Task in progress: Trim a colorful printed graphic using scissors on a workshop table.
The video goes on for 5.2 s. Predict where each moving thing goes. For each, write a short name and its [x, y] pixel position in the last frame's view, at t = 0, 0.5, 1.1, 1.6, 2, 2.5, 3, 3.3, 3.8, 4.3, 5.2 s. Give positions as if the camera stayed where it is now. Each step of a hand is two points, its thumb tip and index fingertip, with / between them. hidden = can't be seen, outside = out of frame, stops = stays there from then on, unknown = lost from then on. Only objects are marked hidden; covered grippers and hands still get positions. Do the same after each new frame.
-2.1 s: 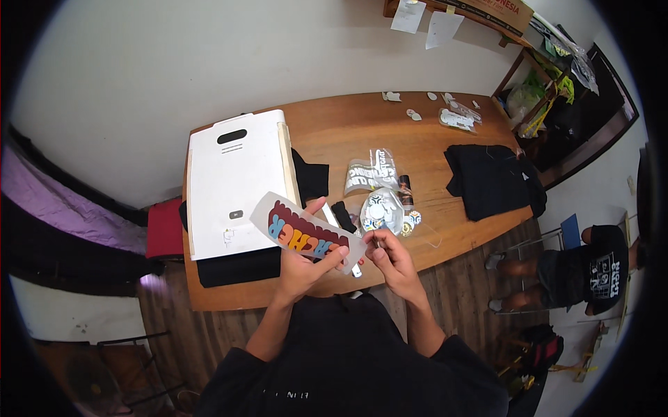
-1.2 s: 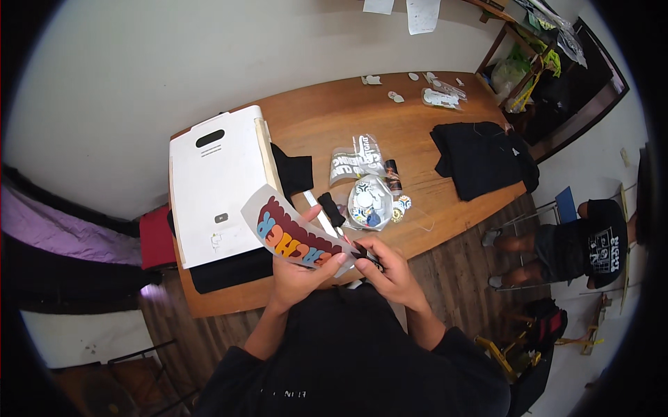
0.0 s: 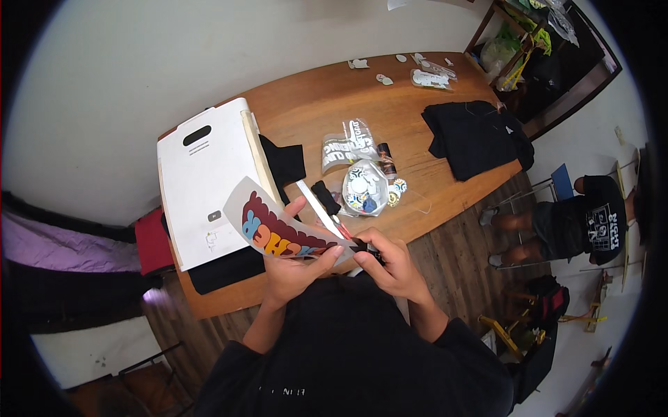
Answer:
colorful printed graphic transfer sheet: [282, 232] [281, 234] [283, 234] [280, 230] [283, 229] [280, 232] [277, 234] [289, 240] [292, 238] [294, 238] [296, 242]

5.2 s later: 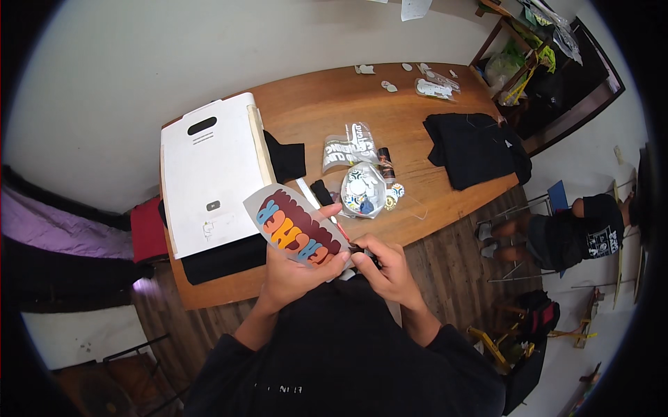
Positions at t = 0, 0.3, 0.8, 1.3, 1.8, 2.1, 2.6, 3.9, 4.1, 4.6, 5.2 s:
colorful printed graphic transfer sheet: [296, 230] [299, 233] [295, 230] [299, 232] [304, 229] [303, 223] [308, 227] [315, 227] [324, 232] [318, 226] [308, 219]
small black scissors: [361, 251] [361, 252] [359, 251] [360, 250] [360, 246] [360, 244] [362, 243] [362, 236] [364, 233] [375, 236] [380, 220]
left hand: [344, 255]/[328, 205] [344, 256]/[332, 209] [343, 262]/[332, 213] [345, 260]/[335, 214] [343, 259]/[334, 212] [346, 259]/[338, 212] [349, 262]/[342, 210] [351, 270]/[332, 207] [358, 274]/[344, 211] [349, 268]/[329, 203] [336, 243]/[330, 223]
right hand: [351, 254]/[348, 249] [350, 256]/[348, 248] [349, 256]/[348, 248] [349, 253]/[346, 246] [346, 250]/[347, 242] [349, 246]/[347, 242] [350, 242]/[348, 238] [350, 236]/[347, 232] [351, 235]/[348, 227] [352, 236]/[352, 230] [365, 231]/[361, 212]

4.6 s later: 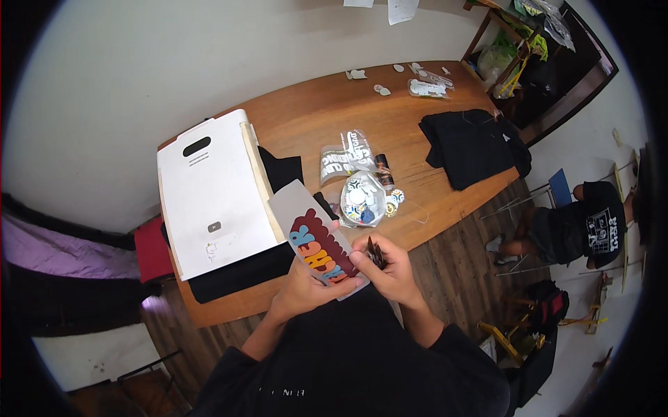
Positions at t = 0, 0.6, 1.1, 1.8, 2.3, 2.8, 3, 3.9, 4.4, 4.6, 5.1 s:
colorful printed graphic transfer sheet: [318, 245] [307, 241] [303, 243] [290, 256] [294, 254] [299, 252] [299, 252] [309, 260] [306, 260] [310, 262] [311, 274]
small black scissors: [375, 253] [379, 235] [383, 223] [362, 275] [363, 278] [362, 279] [362, 278] [365, 277] [367, 282] [367, 283] [368, 288]
left hand: [352, 284]/[327, 221] [337, 262]/[329, 242] [333, 262]/[324, 242] [330, 272]/[310, 233] unknown
right hand: [351, 254]/[351, 248] [365, 247]/[360, 229] [378, 220]/[380, 203] [347, 279]/[344, 258] [346, 280]/[343, 261] [346, 279]/[342, 261] [347, 278]/[342, 260] [352, 278]/[347, 262] [353, 283]/[349, 265] [353, 284]/[348, 266] [354, 288]/[350, 271]

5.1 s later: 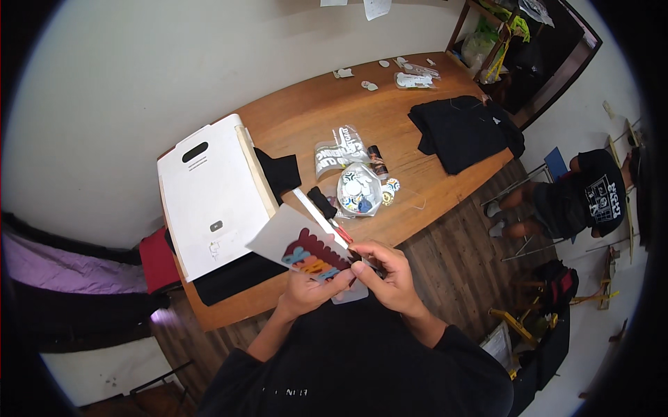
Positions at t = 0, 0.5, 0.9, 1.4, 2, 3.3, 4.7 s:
colorful printed graphic transfer sheet: [309, 253] [317, 246] [317, 242] [312, 234] [307, 223] [315, 223] [320, 231]
small black scissors: [365, 263] [372, 264] [373, 259] [368, 250] [362, 241] stops
left hand: [344, 279]/[328, 231] [348, 279]/[334, 231] [349, 275]/[337, 228] [346, 258]/[343, 238] [340, 255]/[325, 203] [343, 253]/[336, 230] [346, 264]/[340, 234]
right hand: [352, 263]/[346, 247] [358, 263]/[352, 249] [360, 259]/[354, 243] [354, 248]/[348, 233] [348, 239]/[342, 224] stops

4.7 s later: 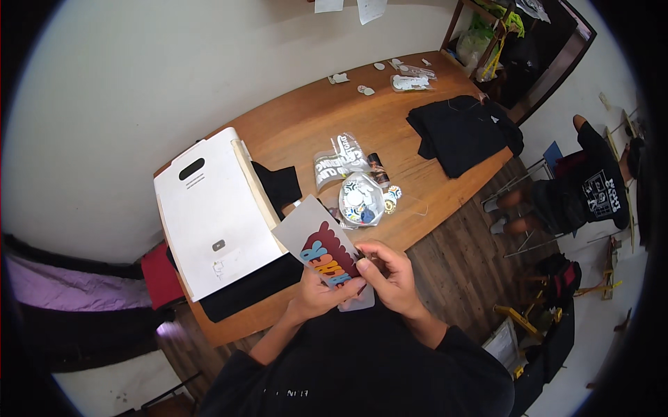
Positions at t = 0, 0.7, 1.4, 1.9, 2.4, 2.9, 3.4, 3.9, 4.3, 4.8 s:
colorful printed graphic transfer sheet: [327, 253] [329, 257] [334, 259] [339, 260] [344, 263] [346, 266] [346, 265] [348, 265] [351, 267] [355, 270]
small black scissors: [368, 260] [370, 260] [370, 254] [370, 250] [371, 249] [372, 248] [372, 244] [372, 241] [374, 239] [378, 234]
left hand: [354, 285]/[347, 256] [358, 286]/[351, 261] [361, 284]/[355, 259] [363, 289]/[355, 255] [368, 288]/[360, 264] [369, 290]/[361, 264] [367, 295]/[358, 261] [368, 292]/[351, 257] [367, 296]/[352, 255] [372, 297]/[361, 265]
right hand: [355, 259]/[349, 245] [355, 264]/[350, 249] [358, 258]/[354, 243] [361, 254]/[354, 242] [362, 253]/[355, 240] [364, 252]/[357, 238] [364, 249]/[357, 234] [365, 245]/[357, 231] [366, 244]/[359, 229] [372, 237]/[364, 224]

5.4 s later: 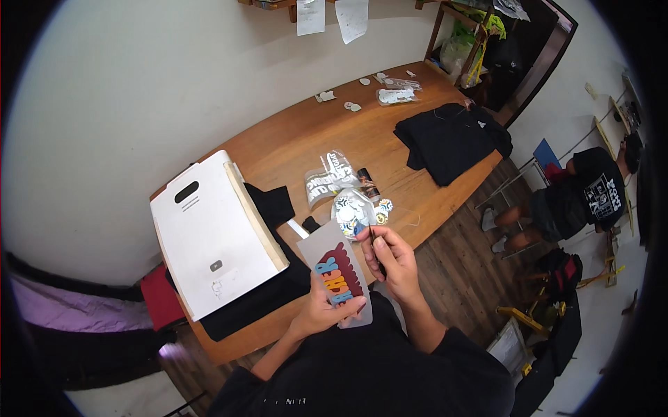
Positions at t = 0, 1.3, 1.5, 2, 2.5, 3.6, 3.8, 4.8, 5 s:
colorful printed graphic transfer sheet: [335, 274] [286, 264] [288, 265] [286, 262] [278, 262] [278, 268] [277, 268] [282, 272] [283, 272]
small black scissors: [377, 251] [348, 270] [349, 270] [352, 267] [373, 196] [347, 271] stops
left hand: [357, 296]/[336, 267] [323, 273]/[303, 256] [326, 275]/[311, 262] [325, 274]/[309, 257] [310, 265]/[289, 253] [313, 268]/[298, 255] [315, 270]/[302, 255] [320, 276]/[311, 263] [322, 275]/[315, 265]
right hand: [377, 235]/[360, 232] [337, 275]/[336, 262] [337, 275]/[336, 266] [342, 272]/[337, 258] [372, 211]/[372, 198] [331, 274]/[329, 260] stops

